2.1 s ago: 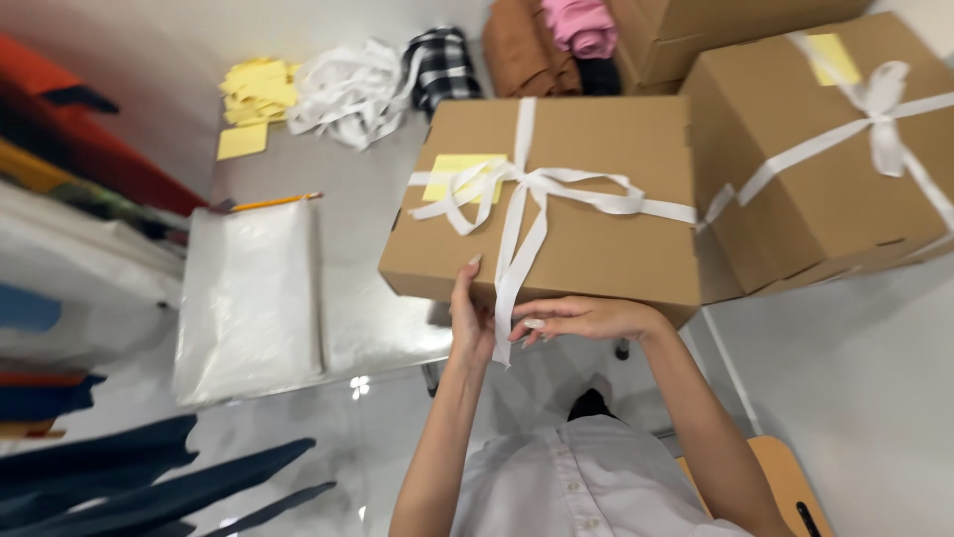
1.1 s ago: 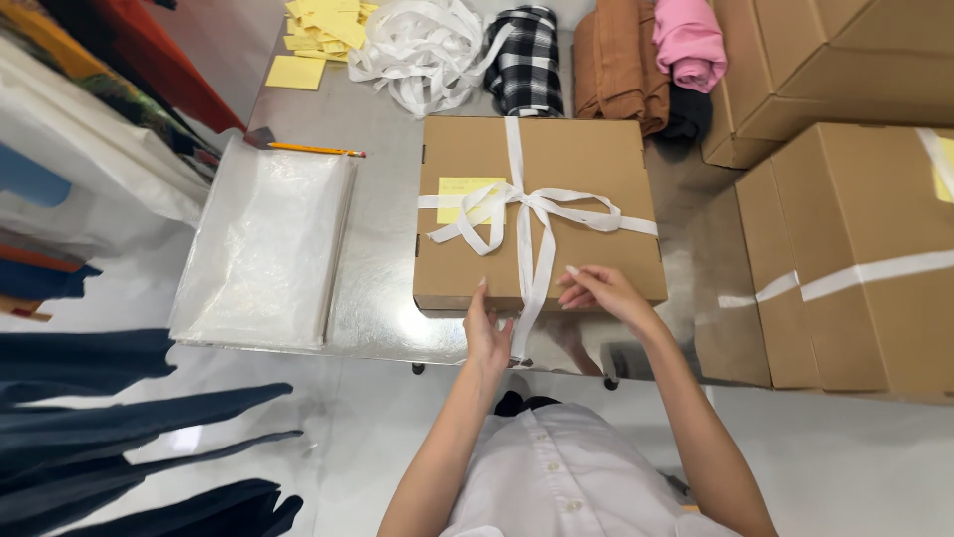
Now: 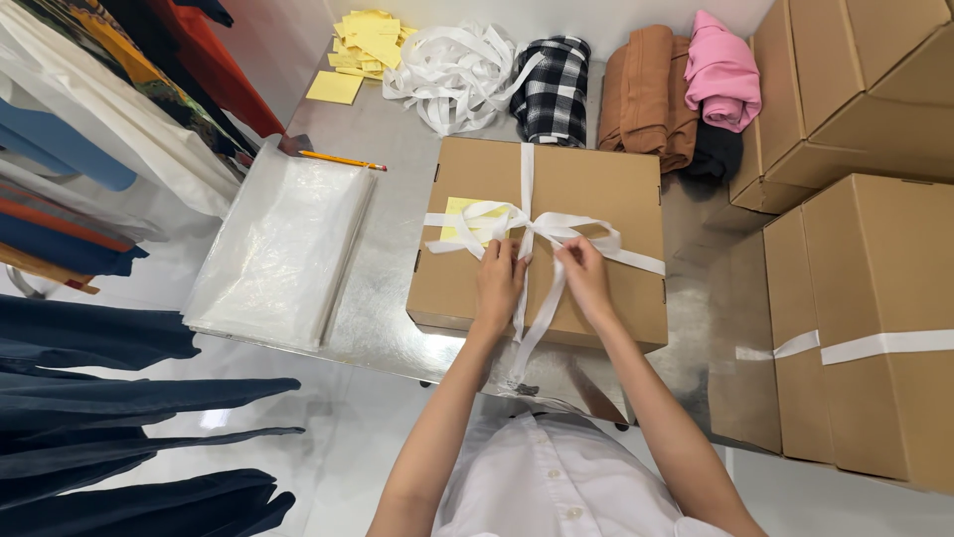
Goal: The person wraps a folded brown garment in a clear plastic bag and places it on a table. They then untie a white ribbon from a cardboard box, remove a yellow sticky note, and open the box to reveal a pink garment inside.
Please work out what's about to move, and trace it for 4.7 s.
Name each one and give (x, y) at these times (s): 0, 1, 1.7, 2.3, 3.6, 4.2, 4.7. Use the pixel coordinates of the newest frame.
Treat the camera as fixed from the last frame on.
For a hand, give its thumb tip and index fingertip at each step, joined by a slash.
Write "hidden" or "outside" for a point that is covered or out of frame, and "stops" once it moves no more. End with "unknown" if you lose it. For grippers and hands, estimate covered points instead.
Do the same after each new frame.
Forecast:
white ribbon: (529, 225) (555, 231) (542, 223) (525, 222) (544, 237) (550, 233) (569, 227)
left hand: (529, 255)/(518, 248) (537, 248)/(524, 228) (526, 223)/(517, 229) (502, 230)/(493, 212) (562, 229)/(563, 242) (554, 210)/(540, 184) (535, 242)/(519, 217)
right hand: (559, 250)/(559, 249) (682, 254)/(711, 250) (567, 252)/(586, 220) (577, 242)/(591, 225) (549, 260)/(565, 228) (574, 221)/(571, 219) (712, 194)/(683, 175)

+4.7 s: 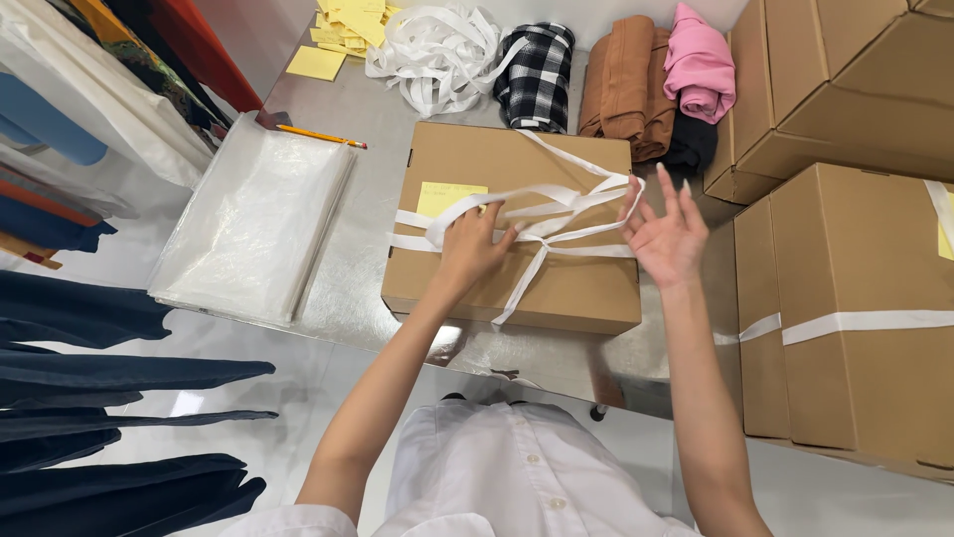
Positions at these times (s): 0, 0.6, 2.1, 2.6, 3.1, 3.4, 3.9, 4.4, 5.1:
white ribbon: (549, 216) (552, 227) (556, 239) (578, 233) (598, 237) (597, 236) (601, 246) (602, 243) (562, 244)
left hand: (515, 231)/(500, 206) (512, 231)/(513, 216) (544, 262)/(532, 251) (520, 224)/(523, 226) (514, 216)/(515, 225) (536, 231)/(537, 222) (546, 243)/(548, 226) (566, 245)/(569, 236) (557, 231)/(559, 240)
right hand: (686, 186)/(660, 169) (663, 218)/(658, 199) (560, 244)/(563, 248) (661, 247)/(641, 240) (820, 253)/(824, 240) (667, 261)/(689, 237) (683, 270)/(681, 267) (751, 291)/(767, 286) (558, 262)/(555, 256)

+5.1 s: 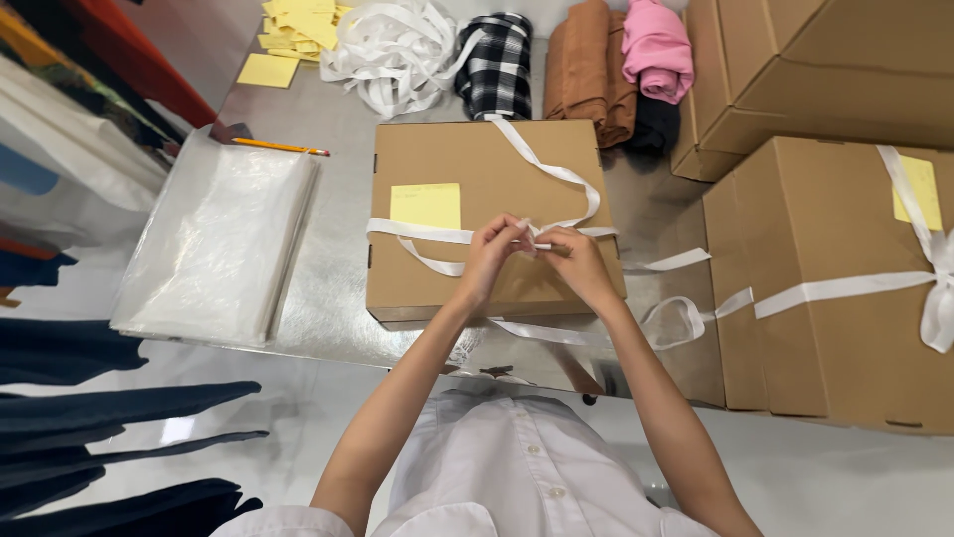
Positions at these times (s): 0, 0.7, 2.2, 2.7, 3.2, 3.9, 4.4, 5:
white ribbon: (537, 234) (560, 237) stops
yellow sticky note: (426, 206) (433, 214) (314, 25) (309, 48) (308, 44) (302, 15) (329, 17) (308, 13)
left hand: (528, 222)/(531, 231) (407, 206)/(397, 180) (337, 48)/(329, 49) (319, 65)/(318, 69) (316, 56)/(311, 65) (322, 27)/(310, 29) (334, 38)/(336, 40) (327, 33)/(325, 22)
right hand: (534, 253)/(530, 247) (478, 229)/(475, 213) (393, 123)/(397, 121) stops

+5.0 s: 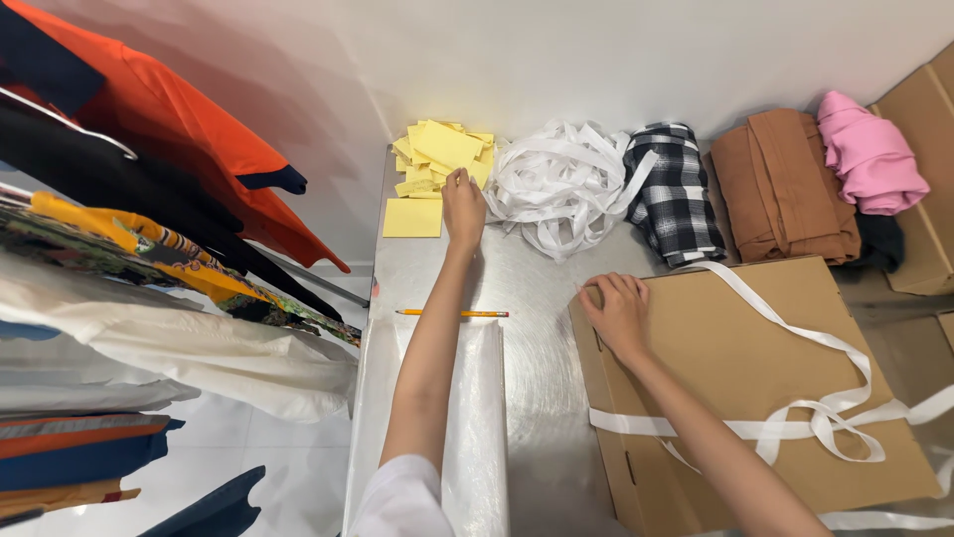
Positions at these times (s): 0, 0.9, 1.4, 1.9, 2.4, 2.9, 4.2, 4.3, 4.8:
flat brown cardboard box: (741, 388) (726, 395) (734, 402) (722, 388) (733, 387) (695, 386) stops
white ribbon: (820, 419) (820, 419) (855, 439) (821, 437) (867, 441) (717, 505) outside outside (819, 505)
left hand: (471, 185)/(464, 170) (699, 416)/(678, 388) (769, 522)/(730, 506) (679, 483)/(667, 485) (628, 472)/(635, 496) (789, 516)/(783, 510) outside outside outside/(843, 523)
right hand: (581, 289)/(587, 289) (816, 408)/(827, 374) outside (853, 448)/(836, 443) (915, 424)/(906, 436) outside outside outside outside

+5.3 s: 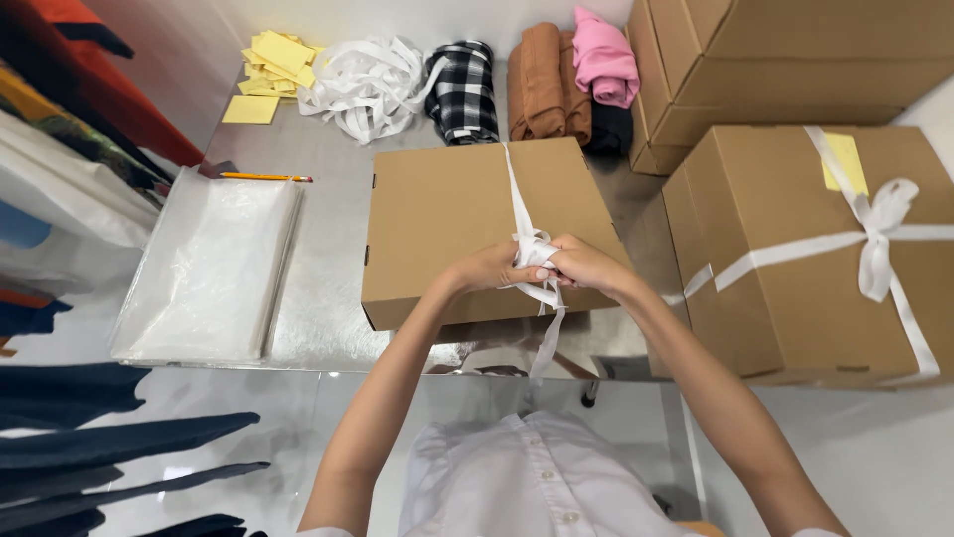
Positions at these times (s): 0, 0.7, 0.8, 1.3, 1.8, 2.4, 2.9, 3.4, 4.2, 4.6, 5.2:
flat brown cardboard box: (486, 227) (486, 227) (486, 227) (486, 227) (472, 235) (452, 236) (434, 240) (429, 234) (430, 233) (422, 237) (440, 232)
white ribbon: (537, 258) (543, 248) (557, 248) (607, 255) (629, 284) (649, 236) (668, 250) (673, 250) (740, 241) (685, 256) (657, 265)
left hand: (564, 279)/(548, 277) (535, 226)/(539, 243) (549, 235)/(554, 247) (587, 258)/(576, 232) (598, 315)/(608, 289) (593, 312)/(574, 304) (575, 306)/(567, 299) (567, 304)/(562, 291) (556, 301)/(554, 292) (563, 284)/(562, 284) (590, 256)/(589, 252)
right hand: (542, 265)/(550, 277) (558, 230)/(547, 236) (562, 233)/(551, 239) (577, 236)/(570, 245) (607, 262)/(604, 271) (663, 238)/(654, 233) (687, 256)/(682, 248) (684, 250)/(695, 234) (760, 226)/(776, 196) (692, 235)/(688, 228) (689, 243)/(689, 229)

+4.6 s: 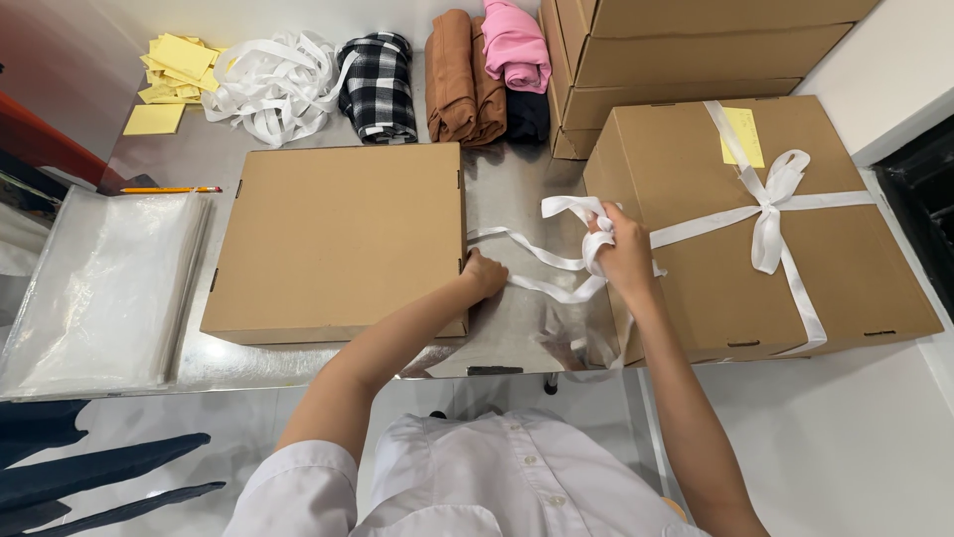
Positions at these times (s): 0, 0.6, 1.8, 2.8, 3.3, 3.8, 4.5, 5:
flat brown cardboard box: (343, 240) (355, 235) (355, 235) (355, 235) (355, 235) (355, 235) (372, 264) (431, 310)
white ribbon: (593, 242) (579, 252) (299, 179) (277, 39) (293, 84) stops
left hand: (496, 277)/(496, 278) (520, 247)/(518, 243) (292, 209)/(305, 199) (208, 21)/(217, 14) (254, 103)/(235, 83) (240, 124)/(241, 115) (237, 236)/(253, 265) (278, 347)/(284, 290)
right hand: (591, 221)/(587, 214) (585, 229)/(587, 215) (250, 133)/(263, 147) (294, 33)/(289, 15) (320, 89)/(330, 58) (331, 107)/(342, 94) (429, 241)/(456, 252) (526, 266)/(575, 245)

